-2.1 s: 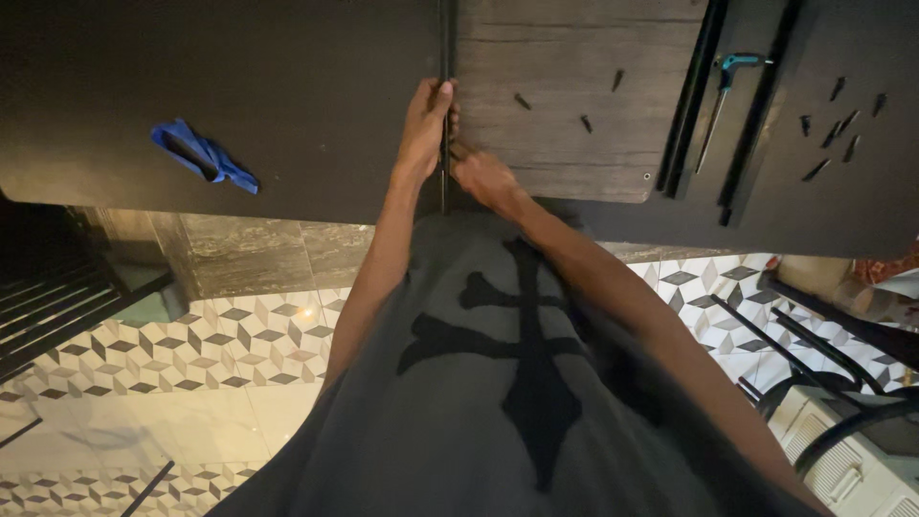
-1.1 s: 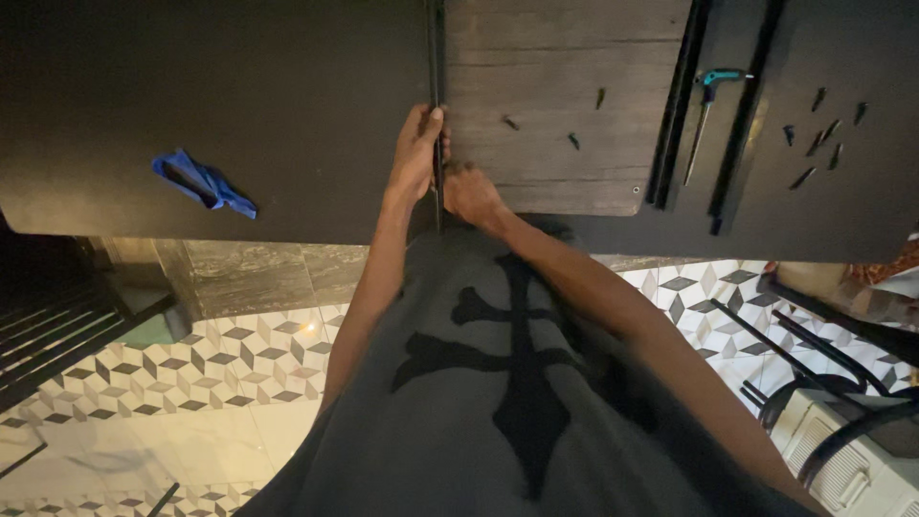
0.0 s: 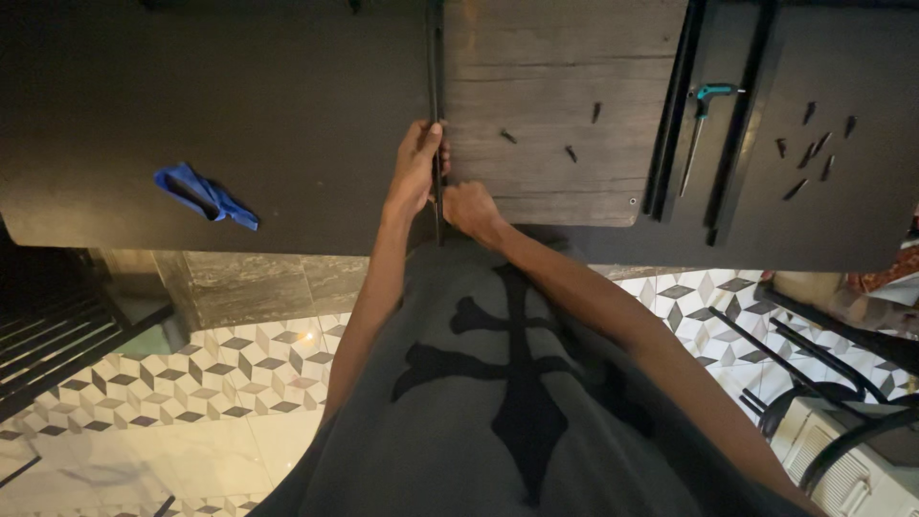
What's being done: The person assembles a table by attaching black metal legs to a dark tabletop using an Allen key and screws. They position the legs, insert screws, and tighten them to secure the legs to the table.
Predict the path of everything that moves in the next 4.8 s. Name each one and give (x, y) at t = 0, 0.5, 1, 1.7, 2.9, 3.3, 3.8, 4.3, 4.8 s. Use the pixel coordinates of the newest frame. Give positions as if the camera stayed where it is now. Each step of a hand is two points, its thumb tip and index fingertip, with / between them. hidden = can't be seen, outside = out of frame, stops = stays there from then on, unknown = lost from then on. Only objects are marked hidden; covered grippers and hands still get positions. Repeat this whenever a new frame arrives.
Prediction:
black metal leg frame: (437, 112) (437, 116) (436, 121) (451, 121) (461, 112) (462, 108) (460, 108) stops
small black screw: (507, 136) (507, 136) (487, 109) (457, 65) hidden hidden hidden hidden hidden
left hand: (439, 126)/(447, 129) (439, 127)/(448, 128) (438, 129)/(442, 127) (453, 139)/(477, 158) (464, 143)/(478, 164) stops
right hand: (445, 209)/(455, 207) (442, 208)/(457, 211) (504, 154)/(503, 125) (472, 71)/(471, 60) (465, 54)/(464, 59) (467, 66)/(460, 53) (454, 67)/(477, 68) (455, 68)/(486, 80) (452, 63)/(485, 69)

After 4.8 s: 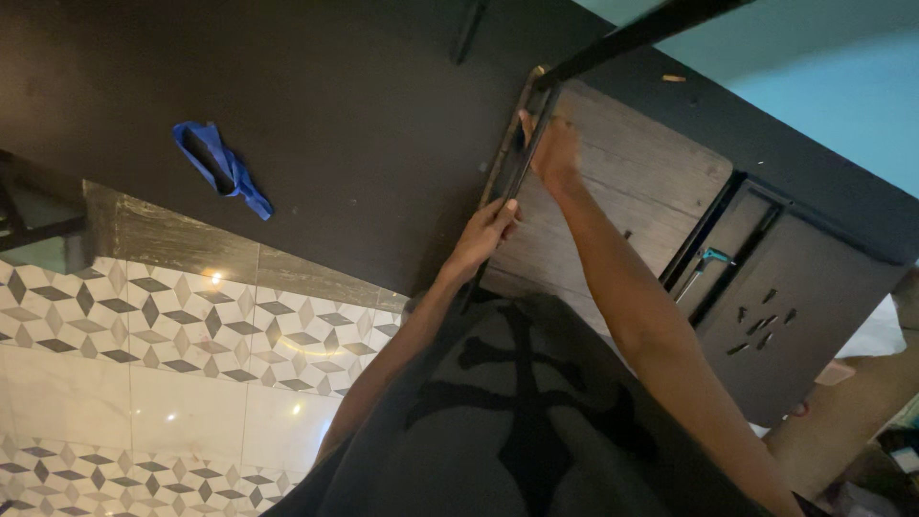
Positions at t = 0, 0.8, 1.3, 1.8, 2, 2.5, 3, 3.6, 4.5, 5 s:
teal and black T-handle Allen key: (704, 263) (704, 263) (704, 263) (729, 259) (727, 259) (755, 222) (652, 141) (633, 132) (611, 136) (615, 125)
black metal leg frame: (518, 169) (522, 173) (530, 170) (538, 172) (529, 178) (532, 178) (543, 176) (542, 175) (534, 182) (533, 172)
left hand: (514, 201)/(519, 222) (517, 199)/(523, 219) (525, 191)/(526, 211) (528, 192)/(528, 200) (517, 195)/(514, 203) (508, 197)/(497, 191) (543, 144)/(549, 129) (551, 132)/(560, 108) (554, 126)/(551, 125) (551, 118)/(552, 112)
right hand: (521, 115)/(545, 132) (523, 111)/(556, 104) (685, 215)/(695, 213) (719, 271)/(736, 271) (731, 273)/(736, 271) (715, 214)/(732, 207) (629, 129)/(637, 129) (613, 123)/(624, 119) (598, 134)/(622, 125) (619, 139)/(639, 119)

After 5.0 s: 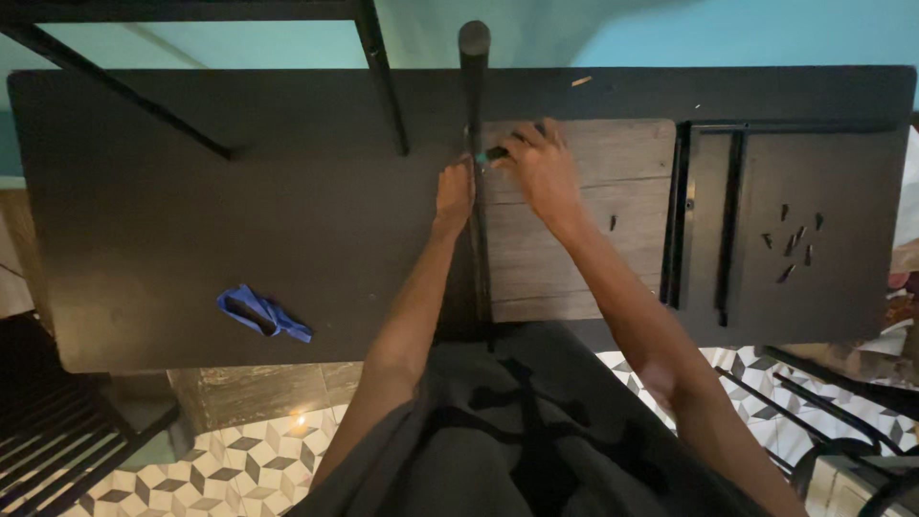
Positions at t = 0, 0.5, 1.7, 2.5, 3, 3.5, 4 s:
right hand: (498, 164)/(502, 142) (491, 165)/(481, 146) (477, 156)/(498, 161) (510, 150)/(510, 138) (485, 152)/(503, 150) (502, 162)/(490, 141) (489, 150)/(508, 156)

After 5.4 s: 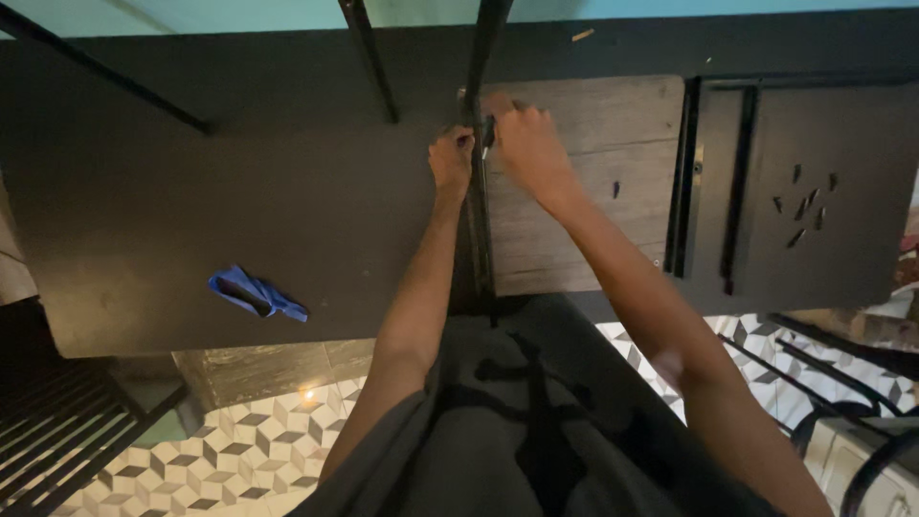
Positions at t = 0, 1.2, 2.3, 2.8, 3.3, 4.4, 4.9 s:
teal and black T-handle Allen key: (490, 131) (501, 122) (487, 123) (501, 108) (495, 115) (509, 109) (494, 114)
right hand: (501, 124)/(497, 106) (529, 130)/(515, 94) (502, 127)/(507, 119) (498, 137)/(501, 104) (507, 120)/(518, 113) (494, 121)/(496, 109) (511, 128)/(509, 102)

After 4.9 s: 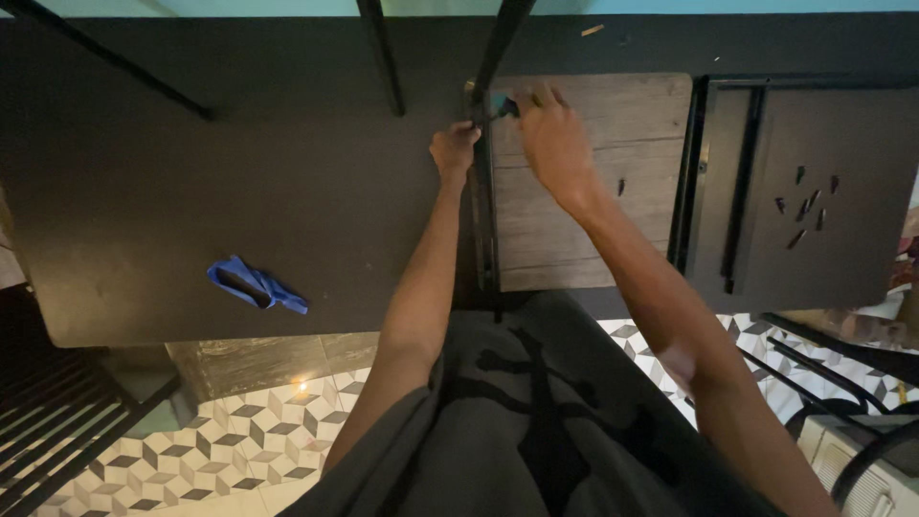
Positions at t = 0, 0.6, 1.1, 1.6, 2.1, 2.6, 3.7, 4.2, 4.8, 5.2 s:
teal and black T-handle Allen key: (503, 105) (488, 116) (506, 103) (505, 117) (502, 108) (504, 104) (493, 131) (492, 130) (494, 119) (495, 119)
right hand: (519, 121)/(519, 93) (495, 131)/(508, 120) (507, 111)/(507, 85) (527, 117)/(536, 107) (498, 117)/(522, 126) (497, 116)/(514, 114) (497, 139)/(511, 115) (496, 139)/(506, 114) (501, 134)/(514, 115) (498, 134)/(519, 116)

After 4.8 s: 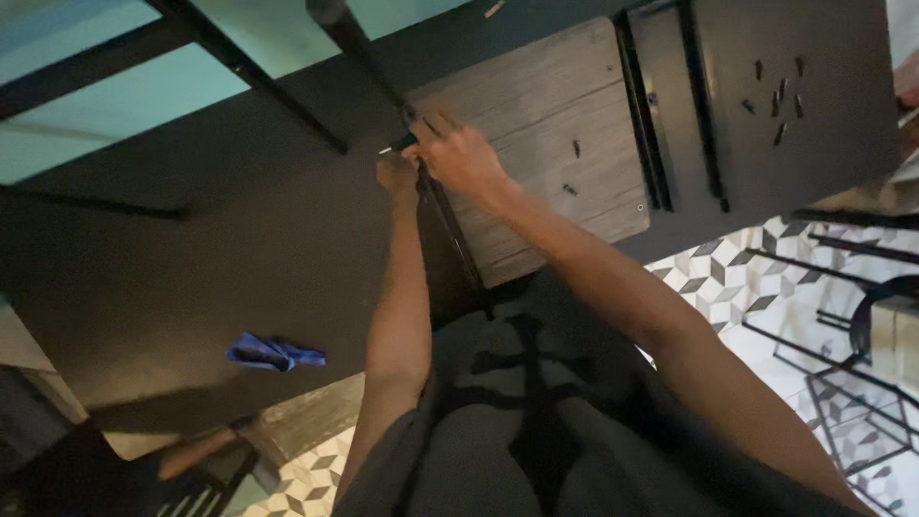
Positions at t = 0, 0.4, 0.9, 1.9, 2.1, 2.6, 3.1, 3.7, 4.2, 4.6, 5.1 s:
teal and black T-handle Allen key: (404, 142) (404, 141) (405, 141) (413, 126) (419, 130) (424, 124) (429, 110) (445, 102) (586, 189) (556, 216) (545, 227)
black metal leg frame: (439, 201) (435, 207) (429, 206) (430, 189) (435, 195) (440, 198) (451, 198) (457, 190) (455, 180) (454, 172) (464, 174)
left hand: (411, 148)/(405, 161) (405, 139)/(404, 149) (419, 146)/(416, 156) (427, 150)/(427, 150) (429, 148)/(427, 146) (427, 135)/(422, 129) (432, 142)/(424, 130) (486, 227)/(456, 213) (493, 245)/(460, 232) (490, 238)/(462, 219) (495, 246)/(469, 220)
right hand: (416, 153)/(420, 130) (413, 154)/(426, 129) (405, 154)/(419, 126) (407, 136)/(433, 129) (412, 139)/(439, 129) (416, 131)/(439, 132) (418, 137)/(436, 121) (444, 115)/(463, 98) (581, 189)/(586, 199) (552, 226)/(564, 222) (547, 234)/(559, 230)

